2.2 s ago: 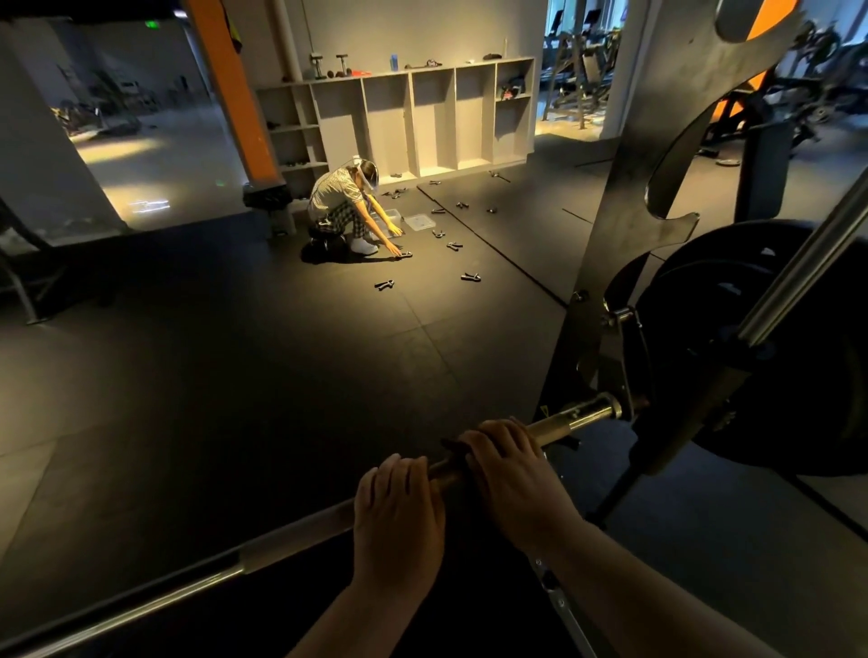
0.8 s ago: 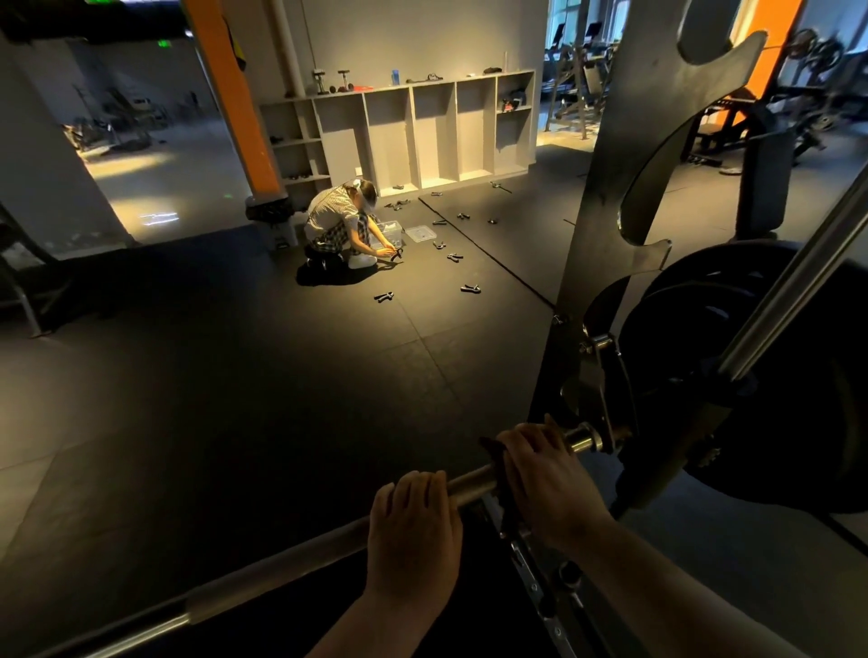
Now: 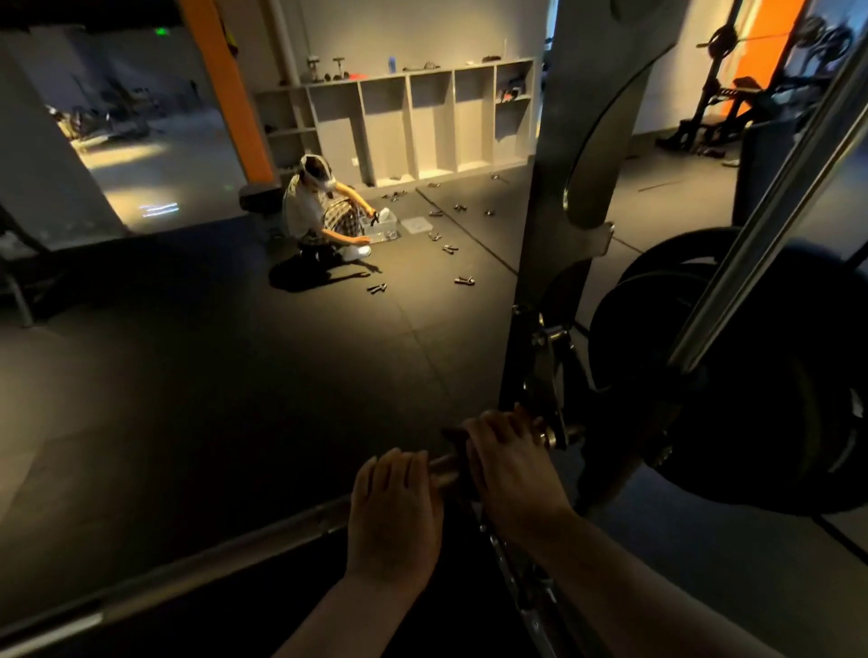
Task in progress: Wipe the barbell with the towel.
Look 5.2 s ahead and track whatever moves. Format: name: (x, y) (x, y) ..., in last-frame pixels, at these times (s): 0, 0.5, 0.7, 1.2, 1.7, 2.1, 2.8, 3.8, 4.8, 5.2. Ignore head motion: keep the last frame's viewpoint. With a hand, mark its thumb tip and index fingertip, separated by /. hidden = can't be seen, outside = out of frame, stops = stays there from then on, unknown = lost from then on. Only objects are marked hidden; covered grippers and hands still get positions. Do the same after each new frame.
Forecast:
small dark towel: (467, 448) (480, 445) (482, 442) (483, 442) (486, 439) (483, 438) (478, 440) (478, 440) (450, 457) (445, 460)
left hand: (429, 498)/(416, 480) (427, 496)/(418, 463) (427, 495)/(418, 460) (429, 508)/(418, 461) (429, 488)/(424, 453) (429, 486)/(425, 453) (432, 493)/(425, 461) (429, 496)/(420, 463) (410, 504)/(398, 469) (404, 496)/(396, 467)
right hand: (469, 454)/(468, 433) (486, 448)/(481, 431) (485, 432)/(482, 426) (487, 430)/(484, 423) (485, 425)/(481, 419) (485, 433)/(486, 432) (481, 435)/(481, 432) (479, 439)/(480, 441) (457, 464)/(455, 450) (443, 490)/(444, 455)

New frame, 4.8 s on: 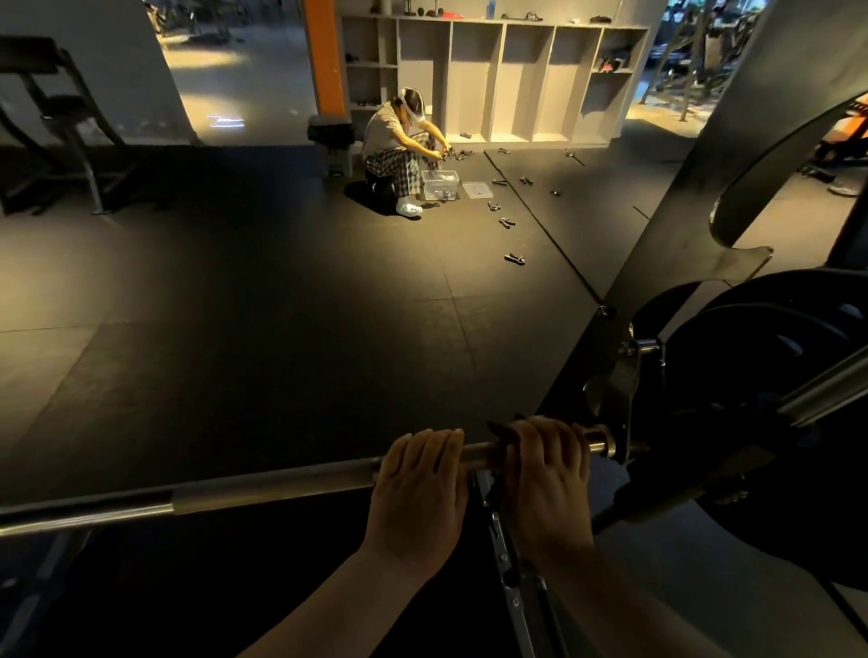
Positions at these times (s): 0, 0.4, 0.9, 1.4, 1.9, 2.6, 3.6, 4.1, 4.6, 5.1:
small dark towel: (506, 442) (500, 444) (528, 434) (542, 434) (540, 428) (487, 436) (461, 447) (478, 446) (460, 449) (463, 441)
left hand: (460, 477)/(452, 440) (457, 469)/(450, 438) (461, 475)/(456, 437) (462, 469)/(456, 441) (462, 468)/(456, 444) (461, 481)/(453, 446) (406, 476)/(403, 446) (379, 480)/(375, 443) stops
right hand: (514, 452)/(511, 436) (493, 472)/(499, 438) (540, 431)/(537, 433) (539, 421)/(542, 428) (536, 425)/(538, 426) (488, 427)/(496, 432) (465, 450)/(463, 439) (486, 444)/(488, 434) (462, 448)/(463, 438) (463, 428)/(469, 439)

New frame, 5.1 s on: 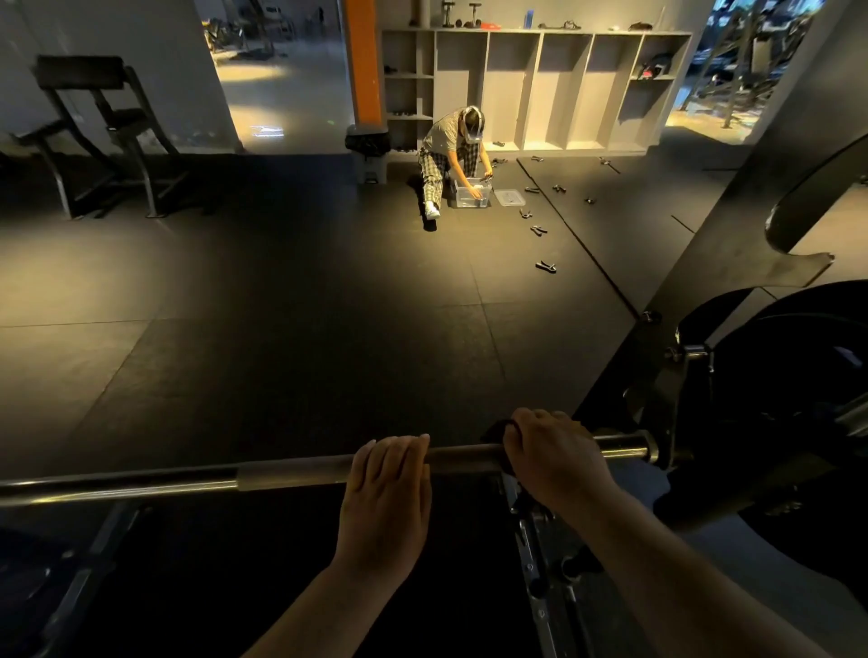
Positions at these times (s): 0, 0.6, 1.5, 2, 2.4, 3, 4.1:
small dark towel: (505, 438) (513, 437) (483, 448) (482, 447) (465, 448) (423, 462) (394, 465)
left hand: (424, 478)/(421, 441) (426, 476)/(422, 443) (426, 480)/(420, 439) (425, 484)/(414, 439) (412, 487)/(401, 441) (396, 498)/(369, 445) (368, 496)/(348, 443)
right hand: (505, 425)/(510, 437) (523, 456)/(522, 438) (498, 467)/(494, 432) (497, 460)/(493, 433) (477, 454)/(472, 430) (432, 465)/(431, 444) (417, 467)/(415, 442)

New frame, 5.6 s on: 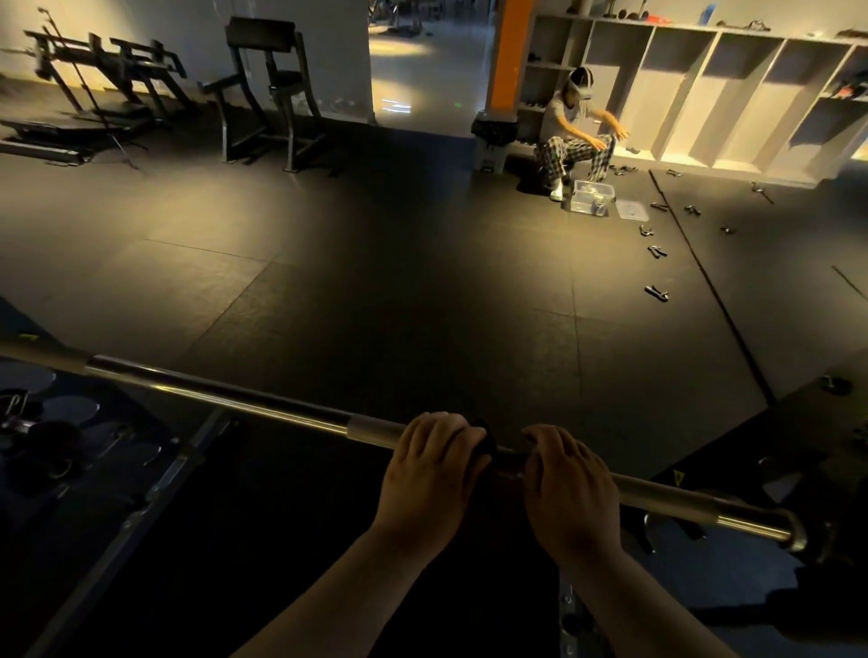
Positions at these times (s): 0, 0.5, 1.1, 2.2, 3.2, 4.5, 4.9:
small dark towel: (480, 441) (443, 431) (442, 430) (409, 431) (425, 431) (469, 437) (501, 449)
left hand: (478, 461)/(476, 437) (445, 433)/(448, 424) (462, 453)/(457, 432) (420, 428)/(415, 418) (436, 427)/(421, 421) (476, 453)/(457, 425) (504, 486)/(485, 434)
right hand: (529, 456)/(523, 439) (530, 450)/(521, 438) (491, 452)/(492, 439) (490, 448)/(488, 445) (489, 450)/(487, 446) (513, 459)/(516, 431) (532, 459)/(543, 417)

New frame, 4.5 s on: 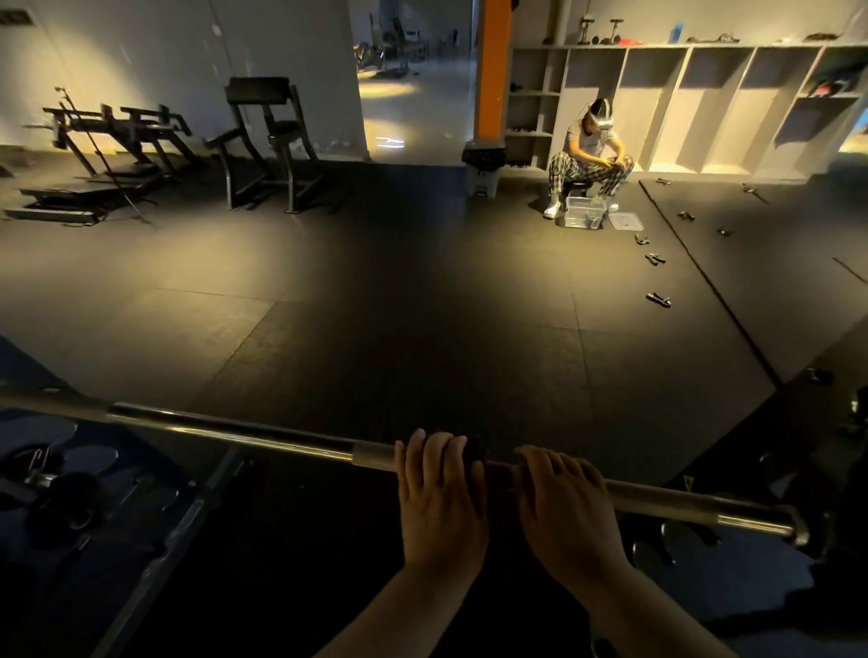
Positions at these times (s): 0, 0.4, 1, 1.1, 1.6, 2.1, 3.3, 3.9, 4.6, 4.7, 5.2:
small dark towel: (469, 454) (501, 464) (548, 462) (544, 467) (552, 464) (558, 471) (641, 490) (634, 498) (644, 489) (644, 483) (611, 490)
left hand: (476, 469)/(457, 444) (507, 500)/(484, 450) (574, 469)/(554, 479) (554, 450)/(539, 447) (509, 469)/(508, 448) (513, 481)/(509, 458) (541, 485)/(536, 466) stops
right hand: (512, 472)/(513, 445) (530, 471)/(538, 430) (555, 451)/(550, 427) (518, 474)/(522, 451) (567, 446)/(563, 437) (559, 469)/(558, 461) (643, 508)/(648, 480) (637, 459)/(643, 480) (621, 512)/(625, 480) (618, 492)/(618, 481) (608, 475)/(608, 479)

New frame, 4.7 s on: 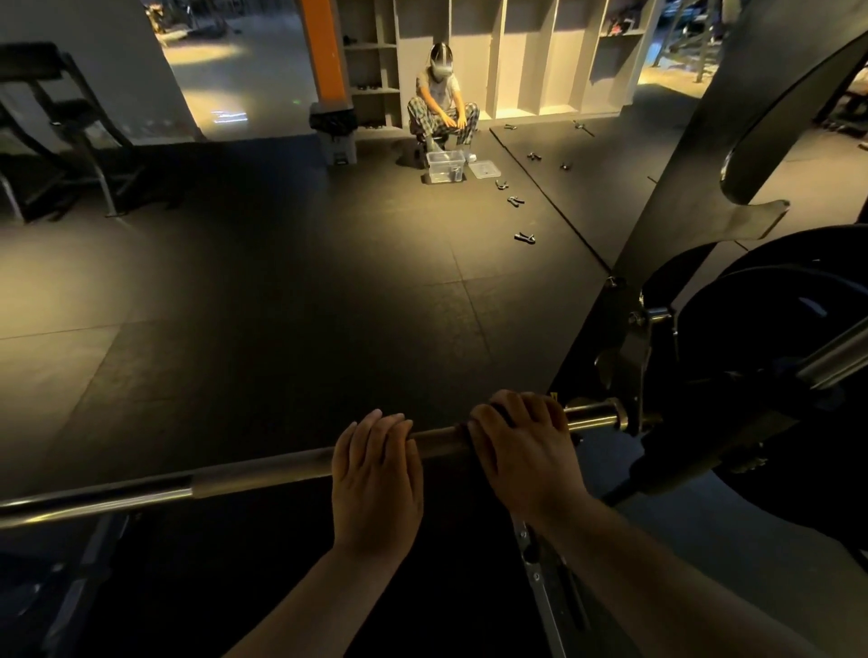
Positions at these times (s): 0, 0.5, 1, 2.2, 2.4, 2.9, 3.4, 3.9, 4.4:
small dark towel: (499, 418) (473, 433) (464, 432) (483, 433) (478, 431) (466, 423) (464, 417) (450, 419) (400, 441)
left hand: (406, 446)/(402, 430) (406, 446)/(402, 430) (406, 447)/(403, 431) (408, 448)/(403, 429) (406, 447)/(404, 429) (403, 452)/(400, 421) (383, 462)/(365, 435) (382, 466)/(364, 433) (366, 471)/(351, 432)
right hand: (477, 435)/(479, 423) (466, 421)/(470, 424) (465, 422)/(472, 423) (488, 432)/(491, 422) (473, 415)/(480, 423) (439, 450)/(438, 433) (422, 472)/(426, 436) (414, 485)/(410, 438) (399, 428)/(399, 432)

